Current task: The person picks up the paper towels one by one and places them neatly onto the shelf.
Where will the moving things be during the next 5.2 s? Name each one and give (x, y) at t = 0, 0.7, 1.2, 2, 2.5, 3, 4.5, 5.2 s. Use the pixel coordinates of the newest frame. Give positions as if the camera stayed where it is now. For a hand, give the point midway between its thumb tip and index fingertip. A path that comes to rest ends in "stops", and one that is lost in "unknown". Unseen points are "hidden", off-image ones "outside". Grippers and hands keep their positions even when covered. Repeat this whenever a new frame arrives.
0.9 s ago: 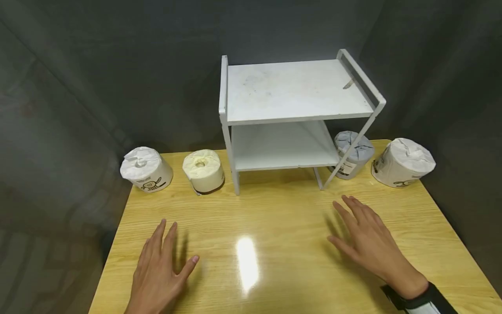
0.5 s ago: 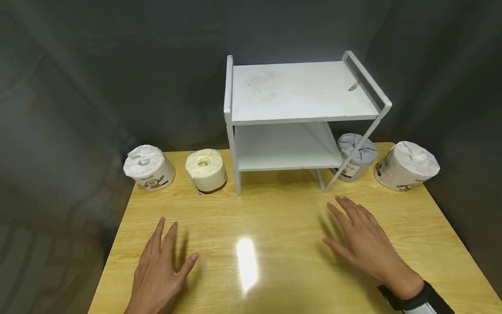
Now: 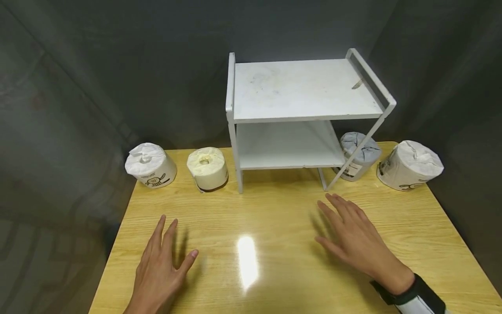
left hand: (187, 237) (185, 236) (181, 235) (180, 231) (183, 228) (184, 225) stops
right hand: (322, 221) (310, 220) (301, 220) (290, 224) (281, 230) (276, 231) (260, 229) unknown

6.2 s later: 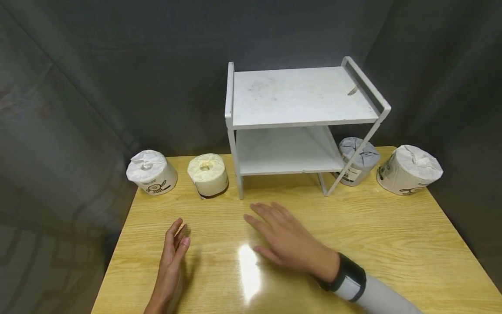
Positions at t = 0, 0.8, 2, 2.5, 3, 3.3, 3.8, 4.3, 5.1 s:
right hand: (251, 234) (247, 236) (236, 233) (231, 236) (226, 236) (222, 234) (218, 233) (215, 233) (212, 227)

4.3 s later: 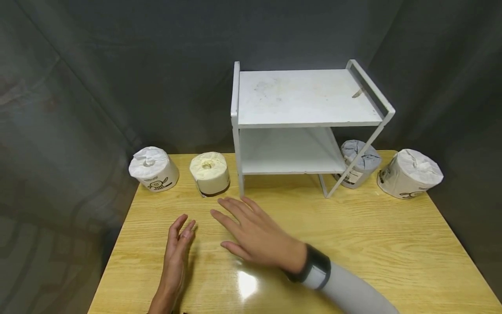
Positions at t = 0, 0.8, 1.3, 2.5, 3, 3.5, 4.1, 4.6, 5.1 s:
left hand: (186, 223) (184, 224) (182, 222) (184, 217) (184, 214) (184, 210) (184, 205) (184, 200) (184, 197)
right hand: (218, 231) (215, 225) (210, 223) (206, 211) unknown

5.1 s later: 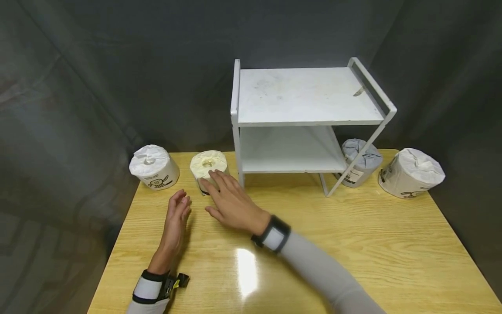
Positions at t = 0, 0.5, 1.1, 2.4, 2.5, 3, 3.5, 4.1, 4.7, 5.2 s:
left hand: (184, 195) (186, 190) (186, 185) (188, 177) (188, 176) (193, 169) (192, 165) (196, 160) (200, 158) (197, 162)
right hand: (204, 195) (205, 191) (202, 188) (206, 180) stops

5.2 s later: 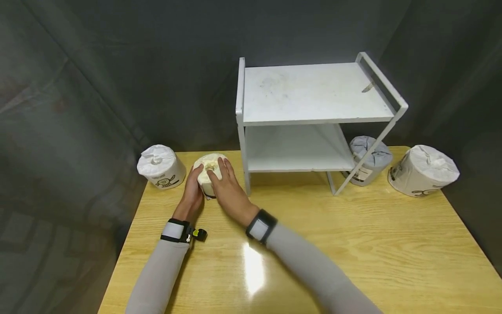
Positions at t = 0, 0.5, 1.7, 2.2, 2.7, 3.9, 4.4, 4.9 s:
pale yellow wrapped paper roll: (213, 175) (211, 182) (216, 203) (220, 208) (228, 214) (250, 221) (260, 224) (261, 225)
left hand: (203, 161) (201, 169) (206, 194) (211, 199) (219, 205) (241, 212) (252, 215) (253, 215)
right hand: (211, 178) (210, 185) (217, 211) (223, 218) (231, 224) (254, 234) (265, 239) (266, 240)

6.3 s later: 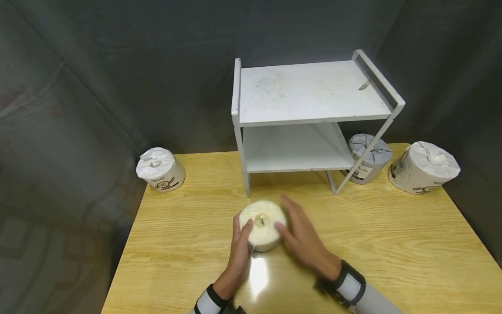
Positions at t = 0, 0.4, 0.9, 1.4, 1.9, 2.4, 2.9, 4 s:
pale yellow wrapped paper roll: (262, 226) (262, 226) (263, 227) (264, 227) (263, 227) (264, 226) (268, 228) (277, 227)
left hand: (252, 215) (252, 215) (253, 217) (253, 216) (254, 216) (254, 216) (259, 216) (268, 211)

